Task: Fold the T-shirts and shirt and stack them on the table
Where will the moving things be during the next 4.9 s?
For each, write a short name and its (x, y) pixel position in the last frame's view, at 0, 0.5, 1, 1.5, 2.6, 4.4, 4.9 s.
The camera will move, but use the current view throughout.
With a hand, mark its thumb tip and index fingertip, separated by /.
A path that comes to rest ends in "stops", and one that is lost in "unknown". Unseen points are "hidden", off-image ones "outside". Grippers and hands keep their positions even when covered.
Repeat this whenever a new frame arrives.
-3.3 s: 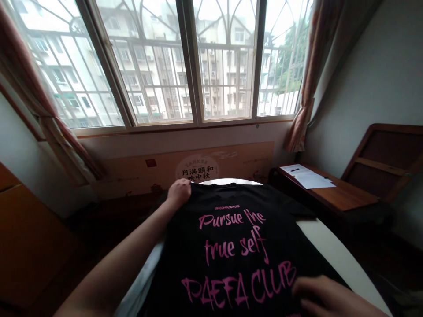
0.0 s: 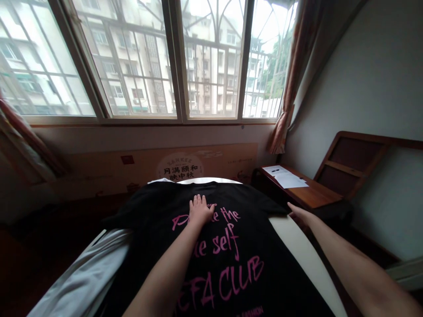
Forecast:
black T-shirt with pink lettering: (213, 264) (213, 265) (214, 268) (210, 269) (210, 300) (207, 287) (206, 298)
right hand: (285, 202)/(284, 215) (274, 193)/(274, 190) (275, 193)/(277, 186) (234, 225)/(235, 211) outside outside unknown

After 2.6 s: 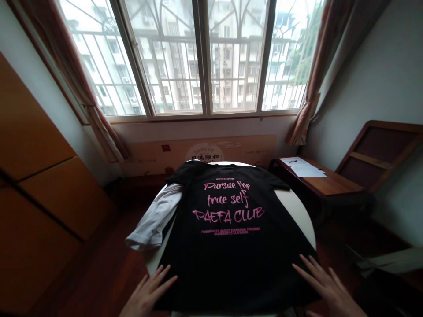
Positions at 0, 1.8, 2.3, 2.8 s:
right hand: (308, 304)/(294, 267) (336, 301)/(325, 291) unknown

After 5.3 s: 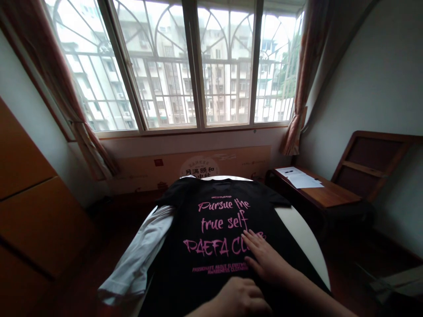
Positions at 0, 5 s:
left hand: outside (257, 200)/(252, 190)

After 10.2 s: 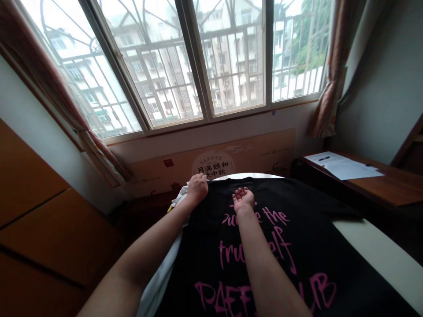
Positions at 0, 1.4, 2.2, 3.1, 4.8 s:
left hand: (206, 184)/(205, 178) (210, 195)/(208, 184) (226, 213)/(221, 201) (227, 212)/(222, 200) (370, 287)/(336, 246)
right hand: (243, 191)/(244, 188) (221, 203)/(220, 199) (233, 189)/(230, 185) (313, 220)/(298, 208) (329, 182)/(318, 183)

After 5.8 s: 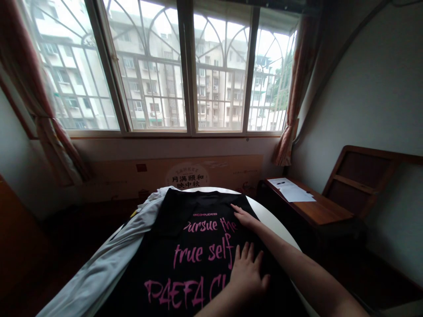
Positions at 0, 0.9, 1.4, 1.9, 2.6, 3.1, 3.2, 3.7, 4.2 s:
left hand: (273, 276)/(263, 251) (264, 264)/(262, 250) (220, 211)/(226, 203) (224, 204)/(225, 199) (254, 220)/(247, 210) (255, 224)/(248, 213) (255, 224)/(248, 213) (254, 222)/(245, 211) (252, 221)/(244, 210)
right hand: (232, 213)/(230, 205) (262, 230)/(254, 217) (260, 227)/(251, 217) (254, 226)/(249, 225) (264, 226)/(256, 219) (250, 197)/(243, 192) (247, 198)/(241, 194) (246, 198)/(243, 197) (245, 201)/(248, 202)

